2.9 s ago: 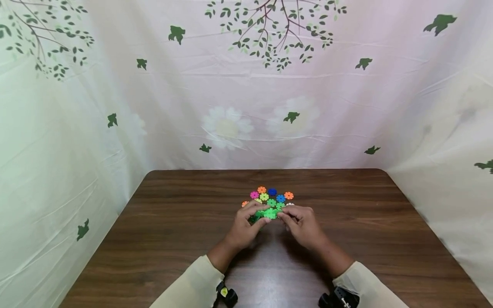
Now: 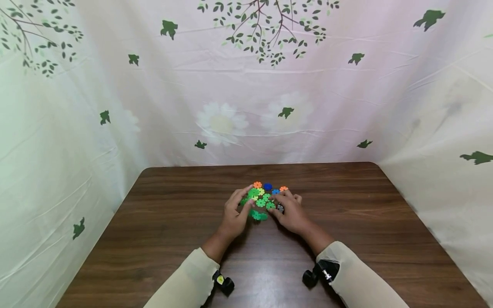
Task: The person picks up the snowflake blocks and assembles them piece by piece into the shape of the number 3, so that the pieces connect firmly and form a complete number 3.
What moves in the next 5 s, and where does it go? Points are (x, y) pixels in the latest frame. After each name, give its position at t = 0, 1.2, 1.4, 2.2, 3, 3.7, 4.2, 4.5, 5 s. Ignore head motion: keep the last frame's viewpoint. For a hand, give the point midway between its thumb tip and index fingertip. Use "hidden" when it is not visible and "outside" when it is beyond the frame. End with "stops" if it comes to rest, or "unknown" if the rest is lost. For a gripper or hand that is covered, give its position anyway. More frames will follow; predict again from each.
green snowflake block: (270, 206) (270, 197) (270, 197) (270, 197) (270, 198) (269, 200) (266, 197) (260, 193) (260, 193)
left hand: (257, 194) (258, 196) (259, 196) (261, 199) (262, 201) (264, 202) (258, 196) stops
right hand: (272, 208) (271, 198) (271, 197) (270, 196) (269, 200) (268, 201) (273, 196) (282, 192) (282, 198)

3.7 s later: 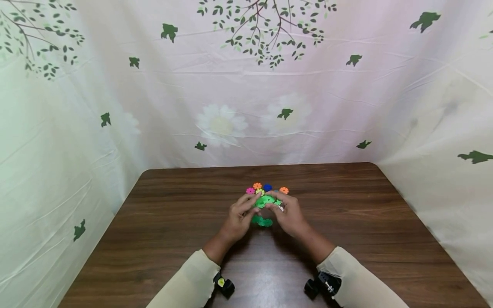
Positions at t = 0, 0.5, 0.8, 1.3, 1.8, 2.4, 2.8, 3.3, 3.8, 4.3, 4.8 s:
green snowflake block assembly: (258, 207) (252, 204) stops
green snowflake block: (269, 200) (266, 198) (260, 194) (260, 193) (260, 193) (260, 193) (260, 193) (260, 193) hidden hidden hidden
left hand: (264, 202) (258, 197) (255, 196) (255, 195) (255, 195) (255, 196) (255, 196) (255, 196) (255, 197) (256, 197) (259, 198)
right hand: (267, 201) (273, 196) (282, 192) (282, 198) (281, 200) (279, 201) (279, 202) (279, 204) (280, 204) (278, 201) (275, 199)

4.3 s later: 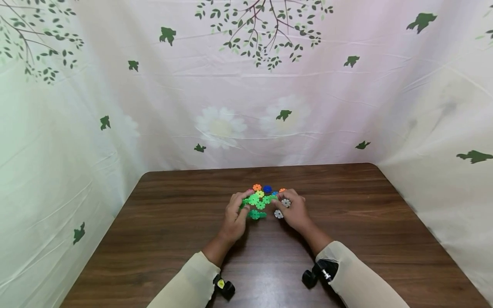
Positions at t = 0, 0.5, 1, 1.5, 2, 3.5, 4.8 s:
green snowflake block: (273, 198) (271, 196) (269, 195) (267, 197) (266, 199) (257, 194) hidden

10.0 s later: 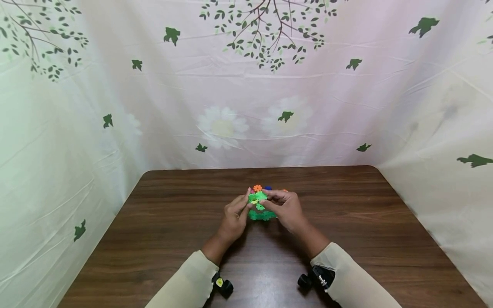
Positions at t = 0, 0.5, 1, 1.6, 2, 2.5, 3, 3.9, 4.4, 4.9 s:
green snowflake block: (260, 206) (260, 206) (260, 206) (260, 206) (260, 206) (262, 205) (265, 206) (264, 197) stops
right hand: (265, 198) (262, 198) (269, 194) (264, 204) (264, 207) (265, 207) (269, 208) (268, 200) stops

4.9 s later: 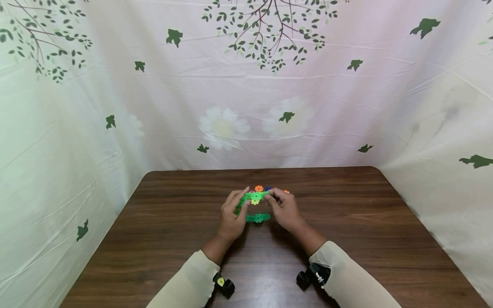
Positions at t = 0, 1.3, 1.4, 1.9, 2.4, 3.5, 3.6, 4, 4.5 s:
green snowflake block assembly: (246, 204) (254, 202) (251, 201) (241, 196) (234, 197) (234, 201) stops
green snowflake block: (256, 197) (261, 195) (260, 195) (251, 188) (247, 187) (247, 192) stops
green snowflake block: (264, 193) (267, 190) (266, 189) (254, 181) (247, 180) (247, 186) stops
white snowflake block: hidden hidden hidden hidden hidden (287, 204) (287, 203) (286, 203) (273, 204)
right hand: (268, 200) (270, 191) (270, 188) (276, 186) (282, 191) (291, 206) (292, 205) (289, 205) (275, 209)

